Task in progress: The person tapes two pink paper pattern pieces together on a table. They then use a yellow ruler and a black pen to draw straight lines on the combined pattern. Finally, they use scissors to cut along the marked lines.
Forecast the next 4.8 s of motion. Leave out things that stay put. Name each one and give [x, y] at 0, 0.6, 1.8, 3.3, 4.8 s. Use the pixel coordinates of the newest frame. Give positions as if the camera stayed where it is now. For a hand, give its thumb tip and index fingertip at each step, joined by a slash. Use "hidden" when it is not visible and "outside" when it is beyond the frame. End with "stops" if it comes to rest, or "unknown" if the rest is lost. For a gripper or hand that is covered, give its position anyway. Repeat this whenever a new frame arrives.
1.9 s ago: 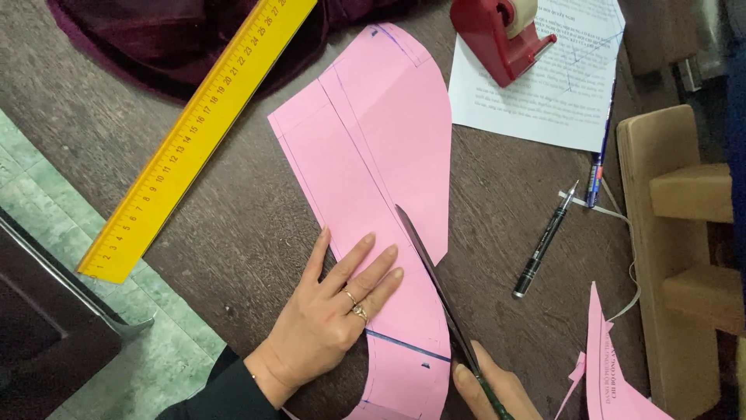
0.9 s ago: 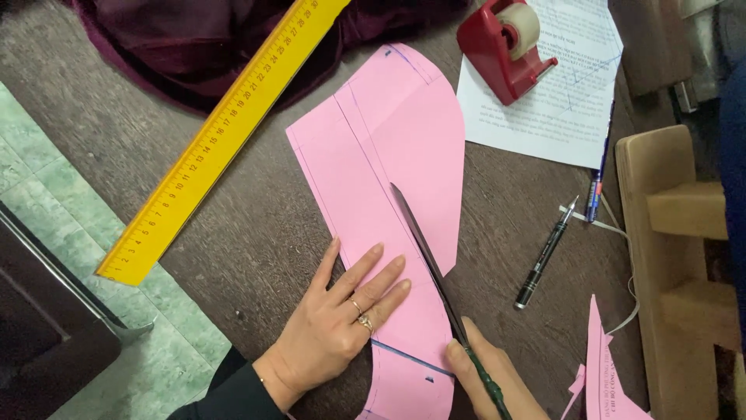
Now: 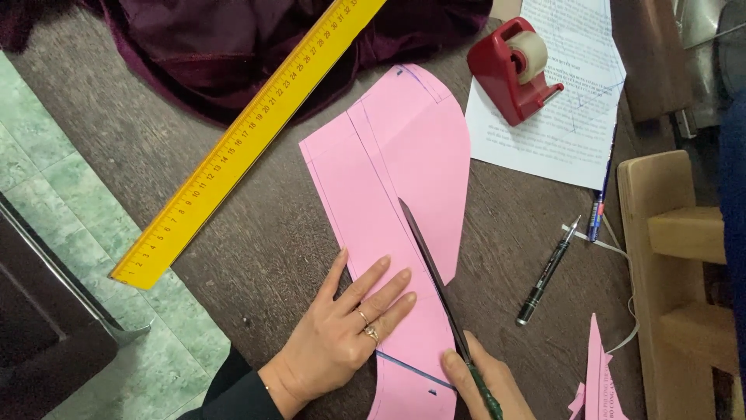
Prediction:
green-handled scissors: [452, 324] [448, 305] [448, 301] [453, 310] [447, 289]
long curved pink paper pattern: [396, 287] [398, 288] [398, 291] [405, 306] [402, 307]
rounded tapered pink paper piece: [423, 170] [436, 168] [432, 176] [454, 199] [452, 194]
left hand: [387, 321]/[416, 295] [387, 330]/[418, 307] [388, 335]/[420, 315] [372, 268]/[391, 214] [370, 272]/[389, 217]
right hand: [445, 346]/[434, 325] [443, 326]/[428, 291] [445, 325]/[444, 295] [447, 332]/[441, 305] [438, 308]/[426, 291]

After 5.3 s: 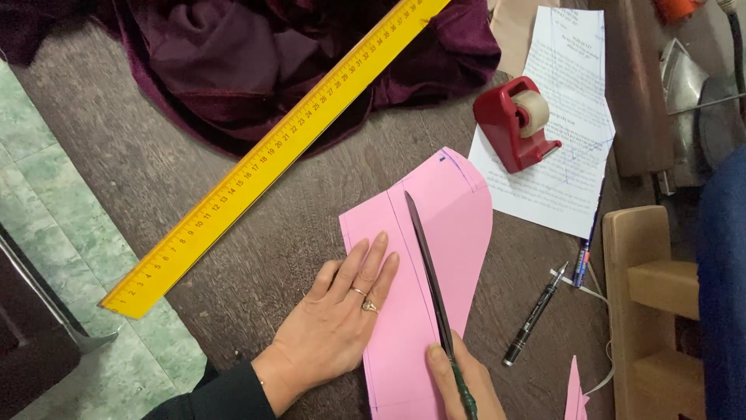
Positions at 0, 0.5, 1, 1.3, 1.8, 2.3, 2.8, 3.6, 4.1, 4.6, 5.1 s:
green-handled scissors: [443, 327] [443, 318] [442, 314] [444, 314] [443, 314] [461, 279] [648, 331] outside outside outside outside
long curved pink paper pattern: [402, 348] [403, 345] [402, 343] [402, 343] [401, 344] [417, 364] outside [282, 206] [340, 246] [333, 279] [321, 280]
left hand: [372, 309]/[395, 257] [374, 311]/[396, 258] [375, 310]/[397, 258] [376, 309]/[397, 257] [375, 311]/[398, 258] [392, 323]/[402, 270] outside [318, 154]/[347, 155] [384, 386]/[445, 370] [426, 359]/[450, 356] [434, 371]/[472, 338]
right hand: [433, 347]/[421, 353] [435, 337]/[414, 320] [430, 332]/[412, 334] [431, 331]/[409, 321] [426, 327]/[405, 328] [429, 306]/[424, 309] [580, 351]/[554, 316] outside outside outside outside

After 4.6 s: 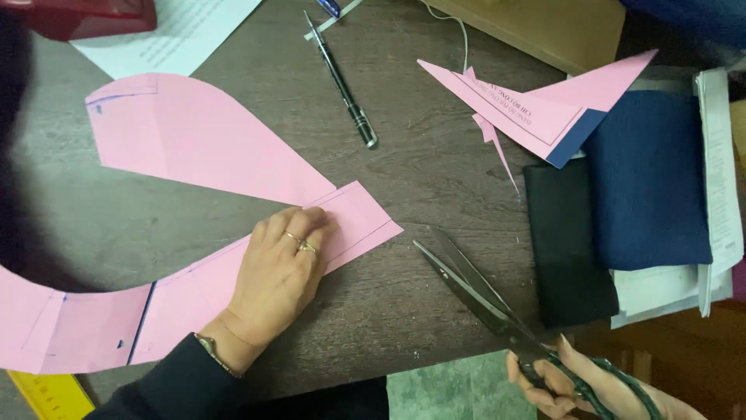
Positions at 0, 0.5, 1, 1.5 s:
green-handled scissors: [519, 336] [507, 331] [491, 325] [483, 318]
left hand: [319, 244]/[331, 219] [350, 234]/[336, 184] [338, 198]/[334, 193] [339, 200]/[337, 196]
right hand: [555, 333]/[503, 373] [532, 343]/[493, 360] [499, 342]/[475, 350] [492, 329]/[474, 343]

